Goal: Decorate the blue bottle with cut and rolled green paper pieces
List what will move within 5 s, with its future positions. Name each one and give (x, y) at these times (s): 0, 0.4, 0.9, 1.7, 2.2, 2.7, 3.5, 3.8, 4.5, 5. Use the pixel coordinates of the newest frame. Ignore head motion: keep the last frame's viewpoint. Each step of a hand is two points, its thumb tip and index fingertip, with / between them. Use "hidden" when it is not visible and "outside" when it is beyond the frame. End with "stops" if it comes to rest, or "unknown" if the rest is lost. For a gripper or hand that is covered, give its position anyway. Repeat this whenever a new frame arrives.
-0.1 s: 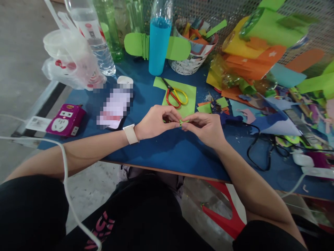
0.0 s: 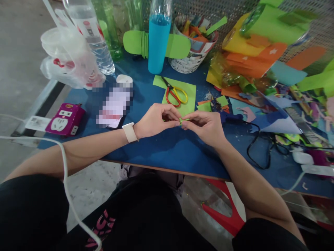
left hand: (180, 124)/(180, 120) (182, 126)/(179, 119) (182, 127)/(179, 120) (180, 124)/(176, 115) (181, 125)/(176, 116) (182, 124)/(176, 116) (180, 126)/(178, 120) stops
right hand: (178, 123)/(181, 121) (179, 122)/(183, 118) (179, 121)/(184, 120) (171, 134)/(177, 112) (174, 130)/(177, 114) (173, 132)/(176, 113) (177, 121)/(182, 121) (175, 121)/(182, 122) (176, 122)/(181, 123) (190, 116)/(190, 112)

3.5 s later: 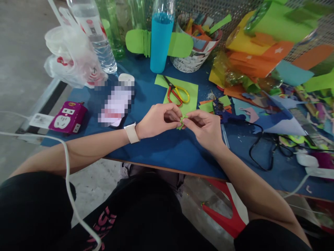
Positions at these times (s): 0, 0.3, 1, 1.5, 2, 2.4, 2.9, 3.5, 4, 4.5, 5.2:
small rolled green paper strip: (182, 122) (181, 121) (182, 121) (181, 118) (181, 116) (181, 116) (181, 115) (179, 114) (179, 114) (179, 114) (180, 116)
dark blue hot glue gun: (226, 116) (226, 116) (226, 116) (226, 116) (224, 113) (229, 105) (228, 104) (239, 105) (215, 118) (213, 117) (217, 112)
left hand: (182, 126)/(180, 119) (183, 126)/(180, 116) (181, 125)/(180, 116) (182, 124)/(180, 117) (181, 120)/(179, 115) (182, 120)/(178, 115) (183, 120)/(179, 115) (187, 119)/(178, 111) (187, 119)/(179, 112) (187, 120)/(179, 113) (188, 124)/(180, 116)
right hand: (178, 120)/(184, 120) (177, 121)/(184, 121) (177, 121)/(183, 122) (192, 115)/(192, 111) (228, 119)/(222, 106) (227, 113)/(227, 106) (222, 110)/(229, 105) (233, 107)/(225, 112) (205, 127)/(211, 131) (202, 127)/(214, 130) (204, 118)/(223, 127)

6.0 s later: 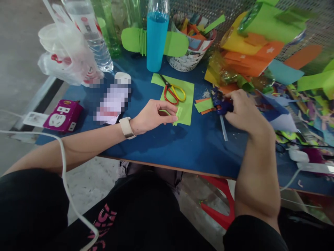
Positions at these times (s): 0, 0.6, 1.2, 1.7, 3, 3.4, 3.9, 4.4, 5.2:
small rolled green paper strip: (177, 116) (176, 109) (177, 110) (177, 112) (178, 116) stops
dark blue hot glue gun: (221, 104) (221, 111) stops
left hand: (180, 121)/(176, 115) (183, 116)/(172, 110) (185, 117)/(173, 110) (184, 117)/(179, 114) (124, 93)/(115, 81) (125, 91)/(114, 82) (112, 93)/(115, 83) (109, 91)/(115, 82) (104, 78)/(113, 81)
right hand: (224, 113)/(221, 103) (169, 122)/(181, 107) (175, 114)/(181, 111) (177, 115)/(180, 114) (177, 117)/(180, 117) stops

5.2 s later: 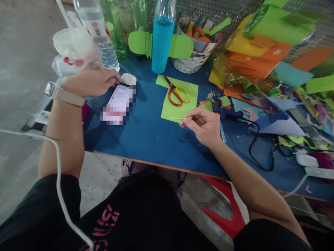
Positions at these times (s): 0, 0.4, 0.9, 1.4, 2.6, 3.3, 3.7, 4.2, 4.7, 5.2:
small rolled green paper strip: (182, 119) (182, 118) (182, 118) (175, 122) (184, 114) (182, 115) (184, 113) (184, 115) (184, 116) (183, 118)
left hand: (111, 79)/(119, 82) (110, 82)/(120, 83) (164, 100)/(164, 103) (177, 123)/(177, 124) (186, 117)/(187, 116) (186, 116)/(180, 117) (183, 115)/(181, 116) (183, 115)/(181, 118) (183, 118)/(183, 117) (183, 120)/(186, 121)
right hand: (181, 119)/(183, 119) (181, 118)/(184, 119) (178, 120)/(183, 119) (173, 125)/(177, 122) (186, 113)/(188, 114) (181, 114)/(185, 113) (183, 113)/(187, 113) (182, 114)/(188, 114) (181, 115)/(190, 117) (180, 119)/(186, 119)

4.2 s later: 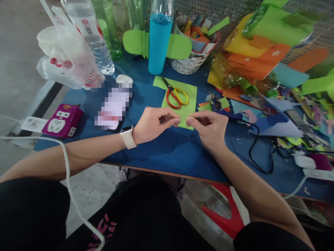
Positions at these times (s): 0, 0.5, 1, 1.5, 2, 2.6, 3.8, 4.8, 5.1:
small rolled green paper strip: (183, 119) (183, 120) (182, 122) (181, 123) (181, 123) (180, 123) (181, 126) (183, 123) (184, 123)
left hand: (182, 119)/(180, 122) (183, 122)/(182, 121) (183, 125)/(186, 125) stops
right hand: (182, 118)/(188, 117) (181, 120)/(189, 121) (179, 123)/(186, 123) (178, 126)/(187, 124) (178, 127)/(187, 125) (176, 128)/(183, 125) (178, 132)/(187, 128) (178, 130)/(188, 123) (180, 128)/(189, 121)

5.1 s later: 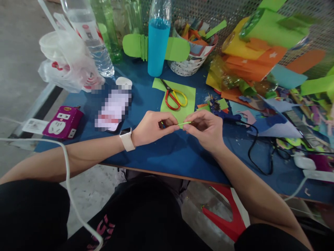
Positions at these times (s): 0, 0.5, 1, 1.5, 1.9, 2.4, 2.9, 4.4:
left hand: (180, 127)/(176, 128) (178, 125)/(177, 127) (178, 125)/(177, 127) (187, 132)/(178, 129) (188, 134)/(177, 130) (189, 132)/(179, 131) stops
right hand: (178, 129)/(188, 123) (180, 126)/(189, 122) (184, 120)/(187, 118) (175, 132)/(179, 112) (175, 130)/(181, 110) (175, 132)/(179, 114) (173, 133)/(177, 114) (173, 134)/(180, 116)

